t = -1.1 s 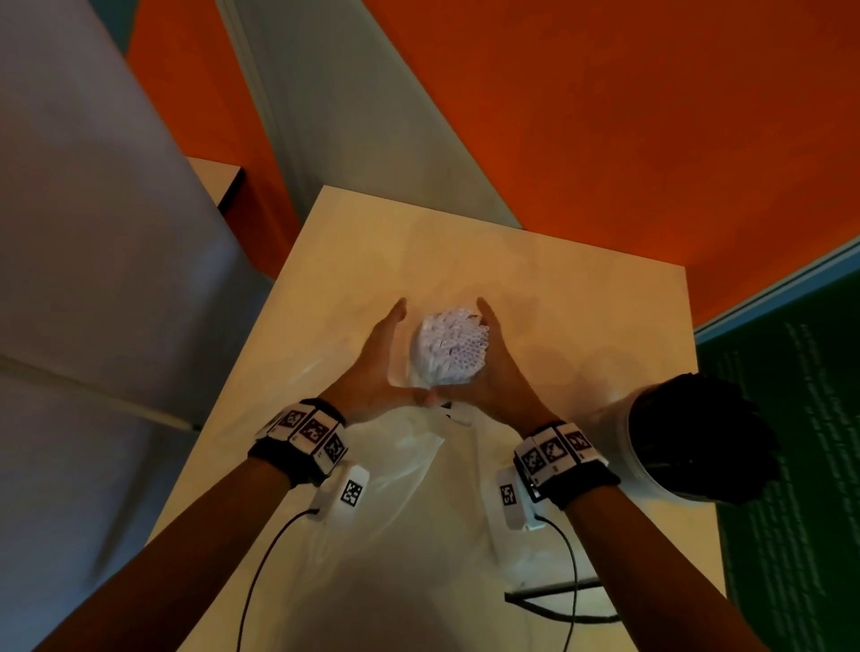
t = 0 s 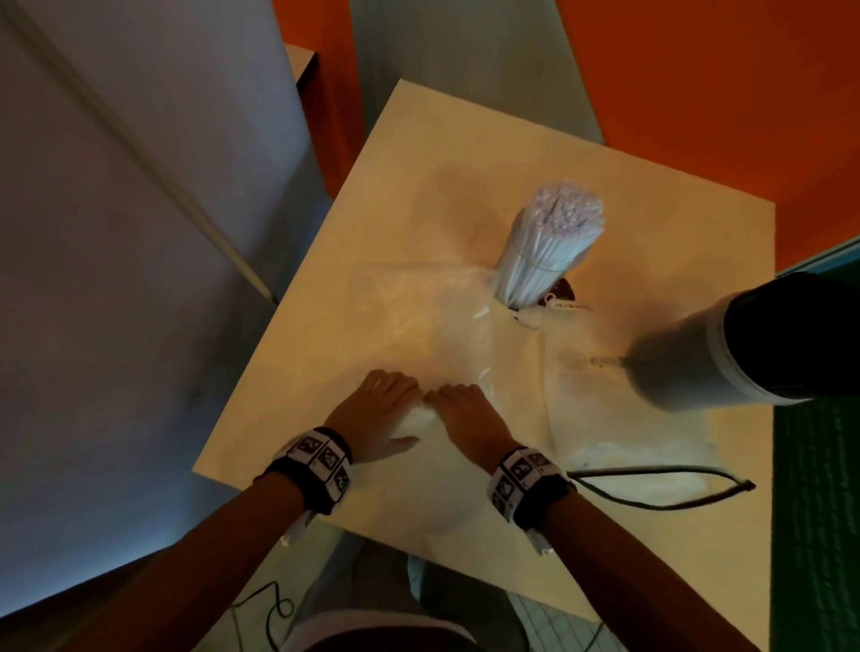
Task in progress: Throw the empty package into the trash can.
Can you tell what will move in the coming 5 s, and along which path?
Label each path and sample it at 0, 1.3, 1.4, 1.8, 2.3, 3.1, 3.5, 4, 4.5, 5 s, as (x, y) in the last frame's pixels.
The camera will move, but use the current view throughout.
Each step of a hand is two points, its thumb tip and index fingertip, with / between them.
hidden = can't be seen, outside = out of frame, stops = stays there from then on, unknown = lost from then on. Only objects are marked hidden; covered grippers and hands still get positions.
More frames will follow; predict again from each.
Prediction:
clear plastic package: (419, 370) (416, 386) (409, 392) (402, 398) (408, 415) (518, 377) (731, 400) (777, 383) hidden hidden
frosted bag with black zipper: (629, 410) (629, 410) (629, 410) (629, 410) (629, 410) (614, 407) (606, 405) (563, 401) (564, 390) (564, 407)
left hand: (416, 441)/(417, 399) (391, 416)/(409, 413) (393, 418)/(403, 412) (395, 413)/(406, 410) (398, 415)/(403, 401) (481, 382)/(510, 358) (583, 466)/(612, 444) (495, 468)/(494, 428) (503, 478)/(511, 421) (514, 486)/(544, 470)
right hand: (445, 411)/(427, 405) (410, 446)/(415, 419) (422, 434)/(420, 414) (423, 448)/(425, 418) (426, 436)/(419, 407) (495, 381)/(536, 351) (678, 397)/(767, 380) (732, 381)/(781, 371) (523, 495)/(534, 452) (537, 467)/(548, 450)

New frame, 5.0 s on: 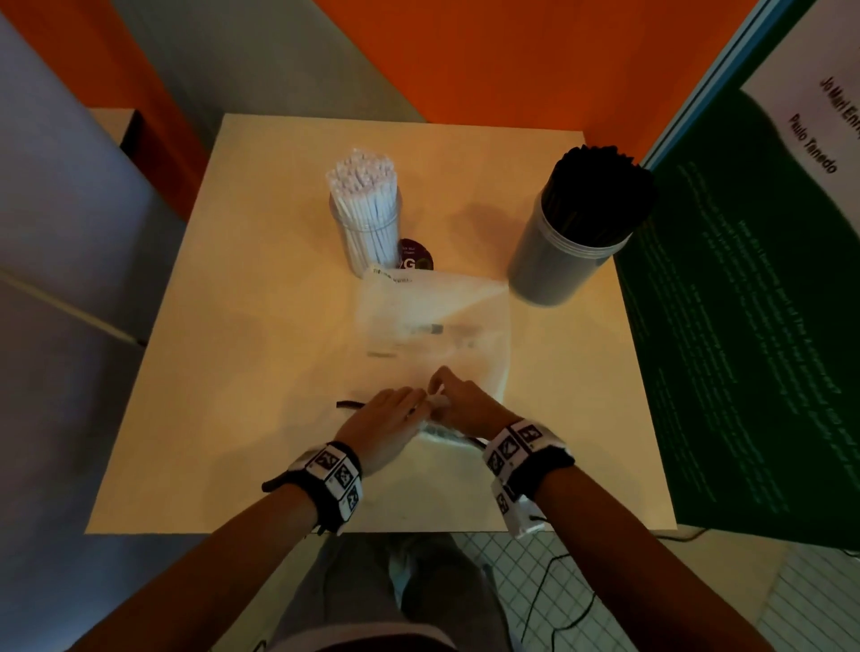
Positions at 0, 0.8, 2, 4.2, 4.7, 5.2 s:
frosted bag with black zipper: (434, 350) (409, 364) (401, 403) hidden hidden hidden
left hand: (409, 434)/(430, 410) (404, 409)/(410, 406) (387, 414)/(386, 396) unknown
right hand: (423, 409)/(431, 392) (423, 447)/(422, 408) (411, 400)/(408, 393) unknown

